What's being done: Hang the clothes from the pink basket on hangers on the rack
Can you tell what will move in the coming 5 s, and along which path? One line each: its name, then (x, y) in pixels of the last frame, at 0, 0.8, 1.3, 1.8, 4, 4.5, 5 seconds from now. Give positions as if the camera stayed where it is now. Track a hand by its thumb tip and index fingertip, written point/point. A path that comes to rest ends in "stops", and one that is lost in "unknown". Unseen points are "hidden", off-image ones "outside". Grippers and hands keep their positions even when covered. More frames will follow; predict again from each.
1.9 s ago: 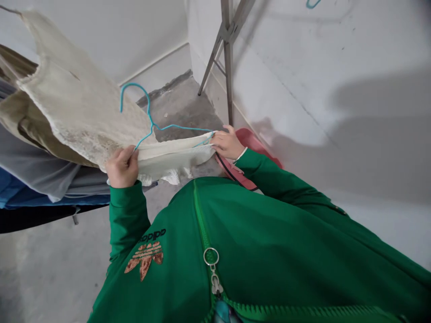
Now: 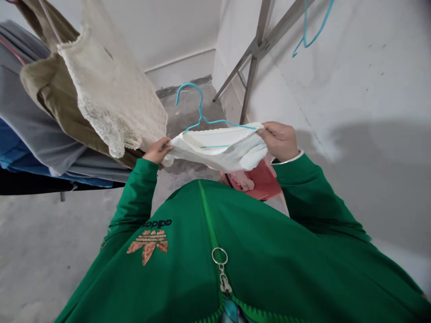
turquoise wire hanger: (203, 131) (204, 130) (188, 127) (203, 132) hidden hidden hidden
plain white top: (219, 153) (209, 148) (199, 150) (209, 149) (167, 106) stops
white top with navy trim: (240, 180) (240, 180) (240, 180) (240, 180) (240, 180) (243, 169) hidden
left hand: (171, 148)/(172, 144) (178, 132)/(178, 134) (162, 131)/(161, 134) (174, 136)/(176, 137) (204, 185)/(204, 188) (199, 197)/(199, 200) (214, 179)/(214, 182)
right hand: (256, 130)/(253, 133) (244, 136)/(241, 135) (254, 145)/(249, 136) (256, 137)/(247, 137) unknown

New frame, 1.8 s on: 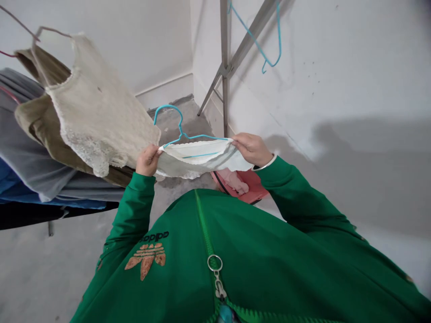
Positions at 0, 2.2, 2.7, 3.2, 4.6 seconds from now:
turquoise wire hanger: (187, 144) hidden hidden hidden (112, 57)
plain white top: (199, 160) (143, 108) stops
white top with navy trim: (233, 182) (233, 182) (235, 175) hidden (214, 151)
left hand: (161, 151)/(163, 152) (198, 195)/(198, 198) (196, 208)/(196, 211) (207, 188)/(207, 191) (195, 158)/(195, 144)

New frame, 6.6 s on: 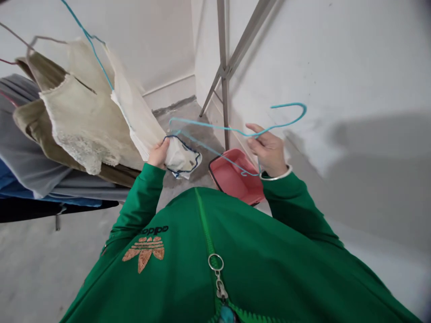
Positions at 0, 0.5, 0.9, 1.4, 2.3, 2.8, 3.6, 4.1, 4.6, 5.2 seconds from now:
turquoise wire hanger: (232, 139) (226, 161) (201, 162) (205, 144) (179, 148) (182, 145) (207, 140) (192, 140) (210, 159) (188, 39)
white top with navy trim: (182, 158) (182, 156) (192, 170) (186, 165) (189, 160) (184, 154) (195, 160) (198, 154) (215, 174) (208, 102)
left hand: (170, 135)/(172, 140) (171, 135)/(174, 138) (187, 156)/(187, 153) (176, 150)/(175, 150) (151, 153)/(153, 153) (156, 151)/(155, 149) (159, 157)/(144, 159) (161, 147)/(160, 149) (175, 156)/(174, 154) (182, 175)/(186, 171)
right hand: (246, 138)/(243, 129) (236, 161)/(231, 163) (210, 159)/(204, 161) (196, 172)/(190, 169) (219, 161)/(220, 163) (222, 144)/(217, 137) (242, 138)/(238, 138) (239, 141)/(236, 138) (251, 164)/(253, 171) (215, 63)/(220, 83)

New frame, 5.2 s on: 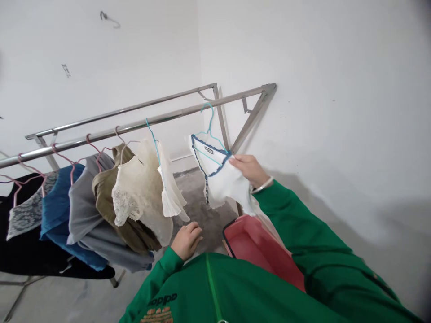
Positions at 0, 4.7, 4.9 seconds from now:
turquoise wire hanger: (211, 146) (193, 149) (193, 149)
white top with navy trim: (224, 178) hidden (260, 250)
bunch of grey, blue and black clothes on pink hangers: (74, 224) (172, 178) (162, 180)
left hand: (199, 236)/(203, 233) (186, 200)/(184, 187) (181, 198)/(177, 184)

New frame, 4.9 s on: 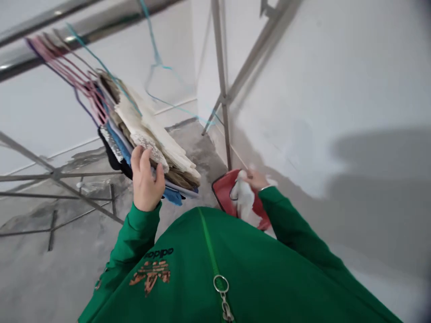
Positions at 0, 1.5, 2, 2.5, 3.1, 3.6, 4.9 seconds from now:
turquoise wire hanger: (116, 83) (116, 83) (116, 83) (116, 83) (116, 83) (116, 83) (274, 53)
turquoise wire hanger: (172, 90) (172, 90) (172, 90) (172, 90) (172, 90) (153, 79) (277, 57)
plain white top: (162, 136) (158, 156) hidden hidden (213, 203) stops
bunch of grey, blue and black clothes on pink hangers: (121, 148) (95, 167) (95, 167) (100, 192) (108, 189) (26, 125) (26, 125)
left hand: (161, 165)/(153, 147) (189, 173)/(199, 163) (151, 196)/(157, 185) (97, 141)/(101, 127) (114, 119)/(114, 106) (126, 116)/(130, 107) (119, 143)/(113, 156)

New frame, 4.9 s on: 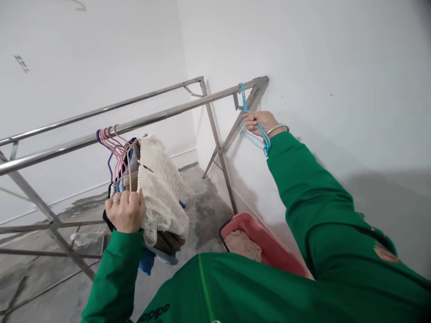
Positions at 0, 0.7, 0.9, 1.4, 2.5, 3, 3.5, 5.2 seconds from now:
turquoise wire hanger: (255, 131) (234, 132) (243, 131) (237, 135) stops
turquoise wire hanger: (257, 133) (237, 135) (246, 134) (240, 138) stops
cream lace top: (160, 188) (160, 195) (166, 205) (185, 244) (231, 229) (239, 240) (246, 248) hidden
olive brown garment: (168, 240) (168, 240) (168, 240) (168, 240) (168, 240) (168, 240) (168, 240) (263, 227)
bunch of grey, blue and black clothes on pink hangers: (125, 188) (125, 188) (125, 188) (125, 188) (133, 227) (141, 219) (147, 212) (165, 188)
left hand: (141, 193)/(135, 205) (148, 207)/(143, 220) (154, 212)/(149, 224) (169, 215)/(165, 228) (125, 188)/(127, 183) unknown
right hand: (244, 120)/(245, 115) (243, 124)/(238, 119) (242, 126)/(240, 123) (240, 123)/(238, 123) (231, 216)/(233, 214) unknown

